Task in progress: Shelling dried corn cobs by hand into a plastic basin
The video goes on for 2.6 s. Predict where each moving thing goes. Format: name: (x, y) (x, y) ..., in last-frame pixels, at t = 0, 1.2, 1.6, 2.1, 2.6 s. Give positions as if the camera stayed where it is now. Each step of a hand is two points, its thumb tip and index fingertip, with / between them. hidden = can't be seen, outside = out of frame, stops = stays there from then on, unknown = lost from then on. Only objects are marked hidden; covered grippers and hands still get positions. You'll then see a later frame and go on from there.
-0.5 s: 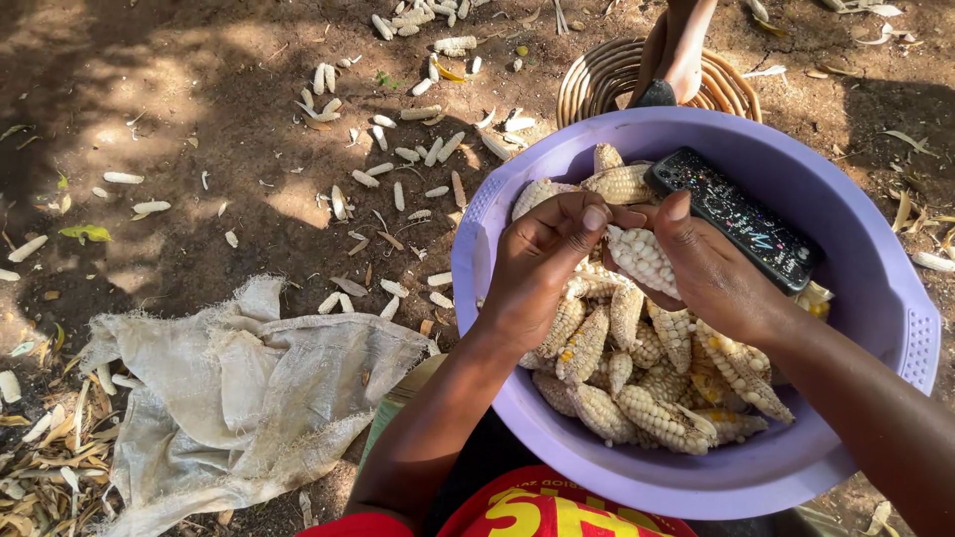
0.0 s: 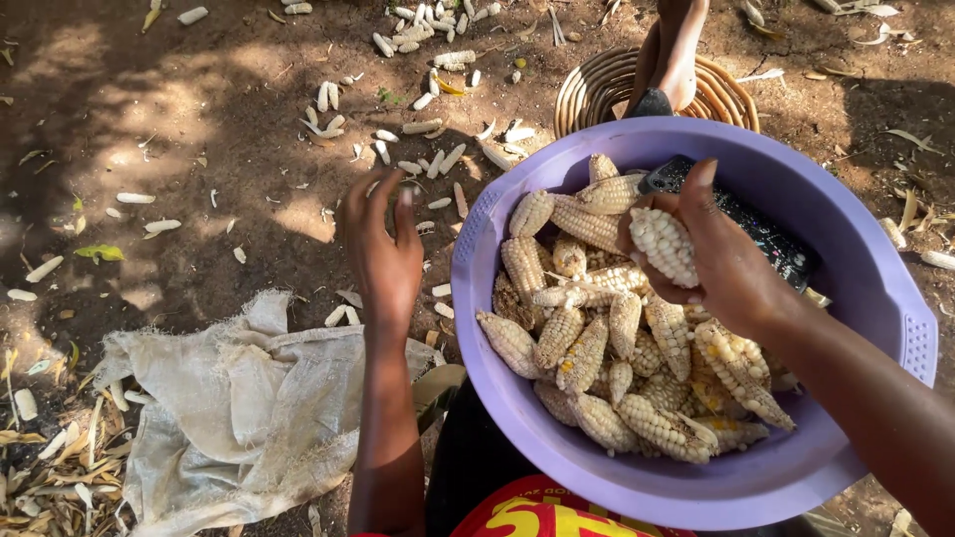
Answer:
short white corn cob: (664, 246) (709, 207) (683, 137) (708, 149) (672, 170)
left hand: (412, 203)/(400, 178) (697, 192)/(694, 157) (693, 128)/(680, 93) (739, 128)/(729, 136) (696, 143)/(692, 145)
right hand: (716, 174)/(623, 245) (797, 132)/(675, 166) (733, 150)/(661, 166) (732, 186)/(719, 187) (716, 189)/(697, 197)

